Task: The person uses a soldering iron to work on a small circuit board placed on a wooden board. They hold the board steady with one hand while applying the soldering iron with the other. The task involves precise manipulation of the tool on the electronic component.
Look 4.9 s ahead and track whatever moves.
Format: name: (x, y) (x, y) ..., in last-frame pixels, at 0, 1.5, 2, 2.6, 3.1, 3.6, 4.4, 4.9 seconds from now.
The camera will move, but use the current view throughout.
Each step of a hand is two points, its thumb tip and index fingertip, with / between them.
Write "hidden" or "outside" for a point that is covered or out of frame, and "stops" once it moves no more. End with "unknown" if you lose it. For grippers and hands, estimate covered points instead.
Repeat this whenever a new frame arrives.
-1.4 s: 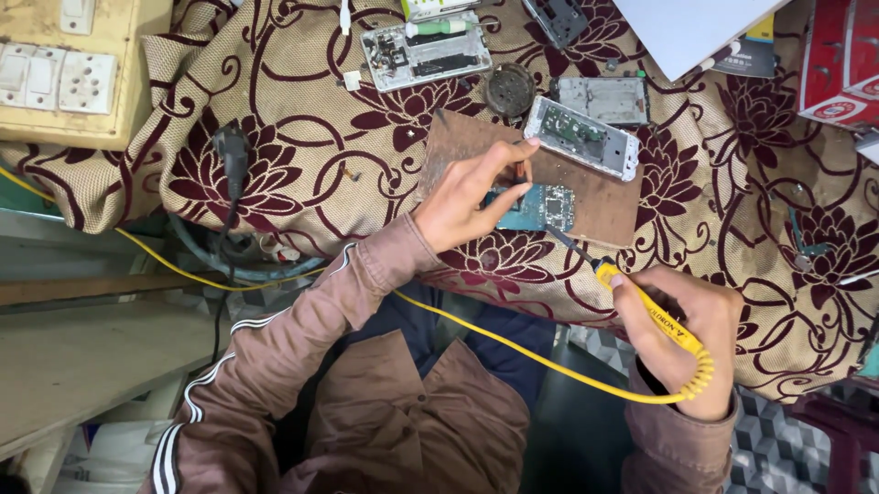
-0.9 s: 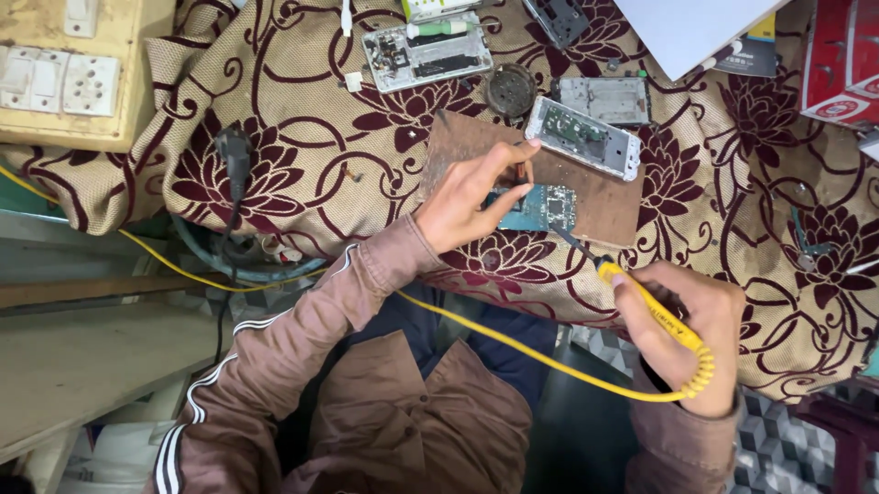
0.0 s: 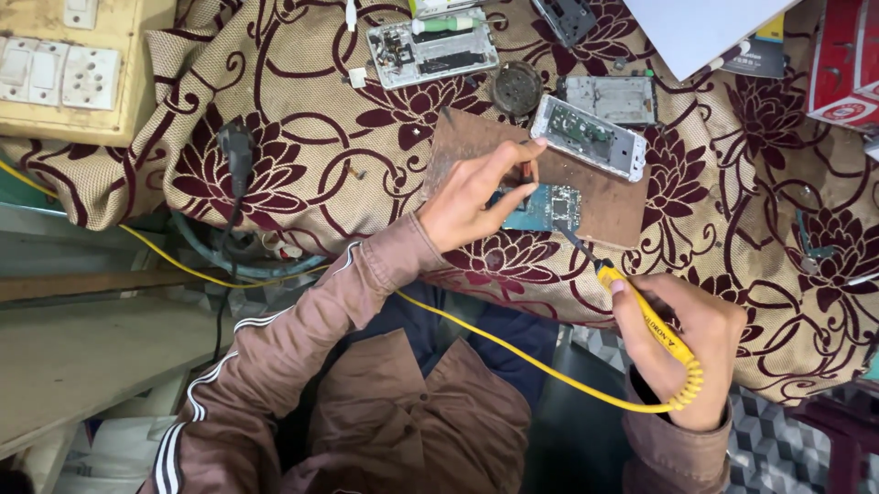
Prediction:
yellow soldering iron: (633, 301) (624, 299) (637, 293) (631, 294) (650, 291) (643, 293) (633, 295) (634, 297)
right hand: (621, 288)/(635, 280) (605, 295)/(612, 278) (630, 269)/(643, 297) (612, 293)/(620, 277) (637, 276)/(649, 264) (630, 276)/(643, 269) (629, 276)/(635, 281) (626, 281)/(632, 284)

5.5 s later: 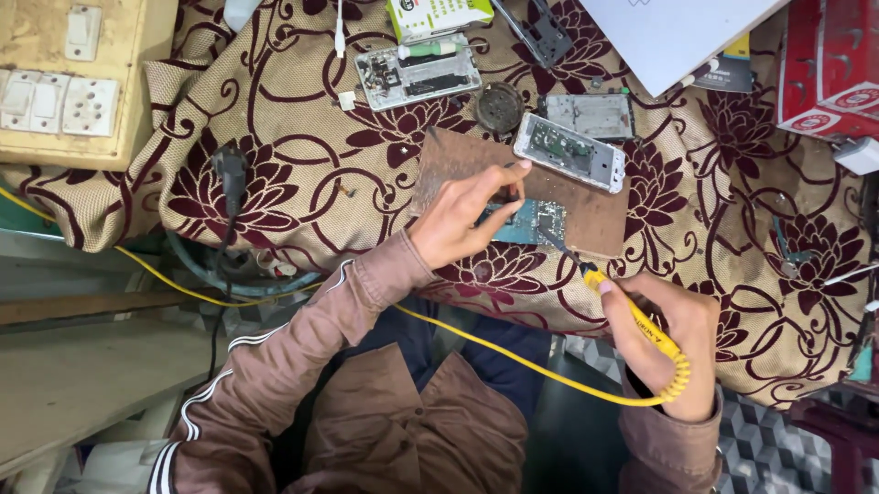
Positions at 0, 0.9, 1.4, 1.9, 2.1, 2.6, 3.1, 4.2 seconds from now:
yellow soldering iron: (618, 303) (611, 298) (606, 301) (597, 298) (590, 293) (587, 305) (595, 297) (586, 302)
right hand: (605, 295)/(608, 310) (599, 292)/(602, 300) (599, 287)/(603, 299) (587, 283)/(596, 290) (580, 279)/(589, 287) (577, 296)/(588, 301) (588, 284)/(594, 298) (574, 292)/(586, 302)

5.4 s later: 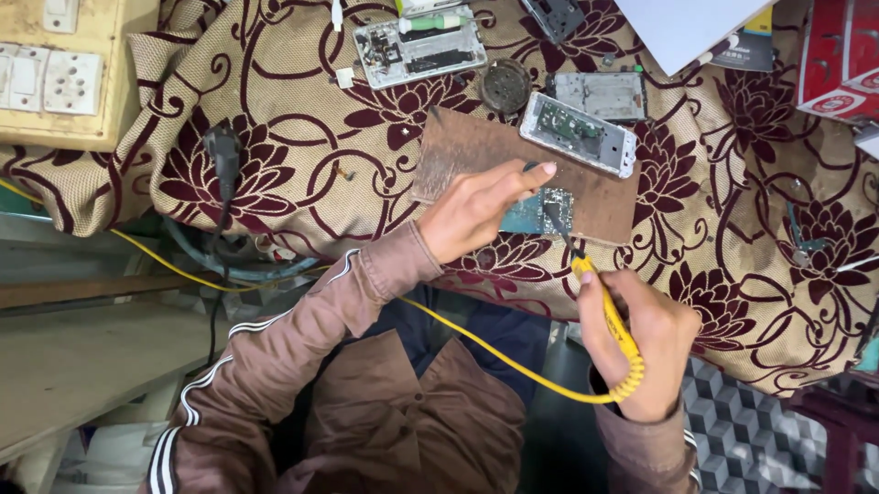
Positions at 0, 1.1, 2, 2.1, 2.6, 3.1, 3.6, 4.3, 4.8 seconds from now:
yellow soldering iron: (596, 290) (595, 291) (600, 288) (605, 288) (617, 283) (606, 284) (612, 279) (620, 277) (601, 280)
right hand: (591, 275)/(595, 283) (578, 285)/(592, 285) (588, 282)/(598, 280) (590, 285)/(600, 278) (610, 265)/(615, 280) (593, 274)/(602, 279) (603, 271)/(612, 290) (611, 267)/(624, 262) (586, 273)/(604, 266)

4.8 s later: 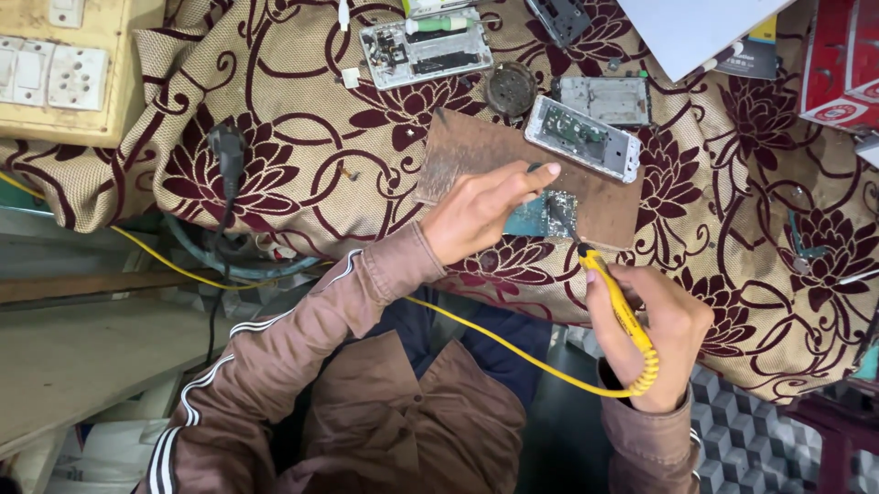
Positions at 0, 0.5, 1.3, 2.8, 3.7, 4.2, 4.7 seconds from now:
right hand: (593, 277)/(611, 270) (601, 265)/(606, 288) (610, 261)/(619, 290) (595, 279)/(604, 284) (602, 264)/(610, 286) (599, 264)/(604, 281) (615, 267)/(623, 275)

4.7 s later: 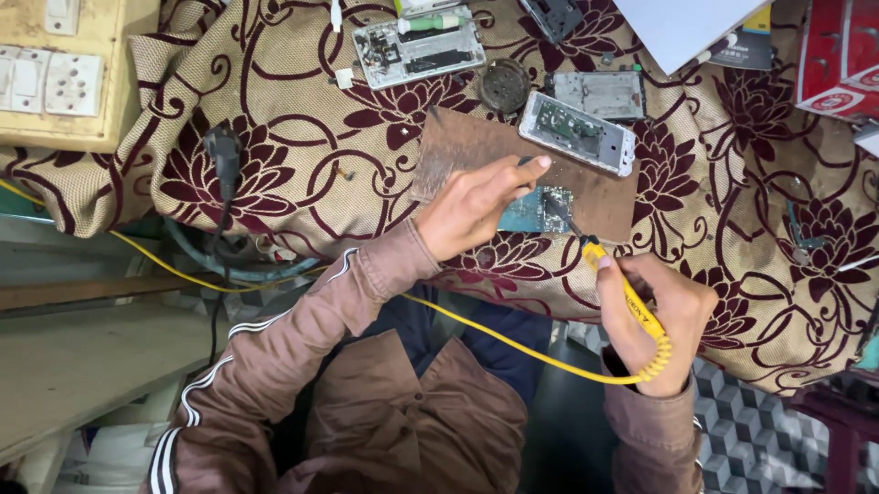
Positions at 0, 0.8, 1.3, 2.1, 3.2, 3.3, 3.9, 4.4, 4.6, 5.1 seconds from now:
yellow soldering iron: (614, 276) (608, 269) (609, 267) (603, 270) (599, 298) (597, 299) (587, 300) (595, 284) (596, 297) (611, 287)
right hand: (609, 260)/(617, 267) (604, 251)/(611, 266) (595, 257)/(604, 254) (592, 261)/(603, 266) (587, 292)/(598, 299) (586, 290)/(597, 297) (576, 293)/(592, 298) (583, 274)/(598, 281) (585, 289)/(594, 294) (602, 276)/(610, 281)

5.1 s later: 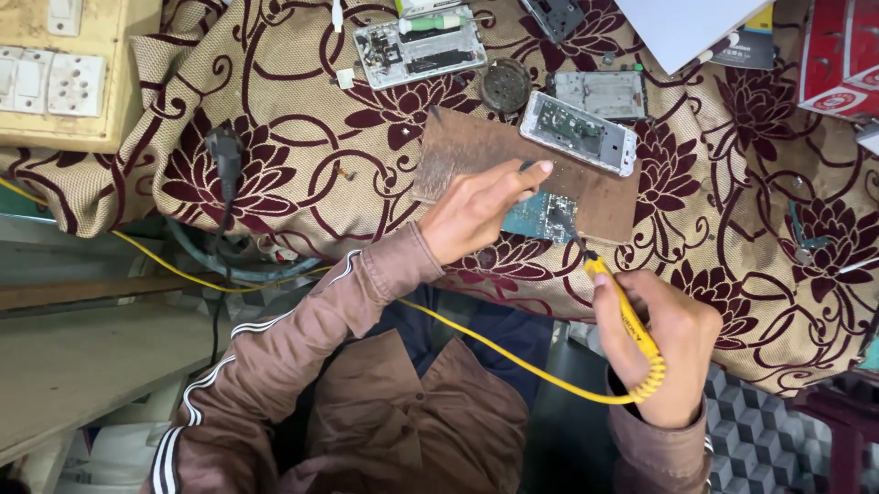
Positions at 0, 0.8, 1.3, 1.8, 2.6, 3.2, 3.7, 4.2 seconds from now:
yellow soldering iron: (613, 290) (624, 281) (630, 277) (627, 280) (662, 272) (635, 280) (629, 278) (618, 279)
right hand: (604, 278)/(612, 283) (609, 266)/(617, 274) (618, 258)/(625, 277) (612, 269)/(620, 278) (659, 253)/(649, 271) (625, 263)/(633, 264) (619, 262)/(624, 278) (609, 262)/(614, 282)

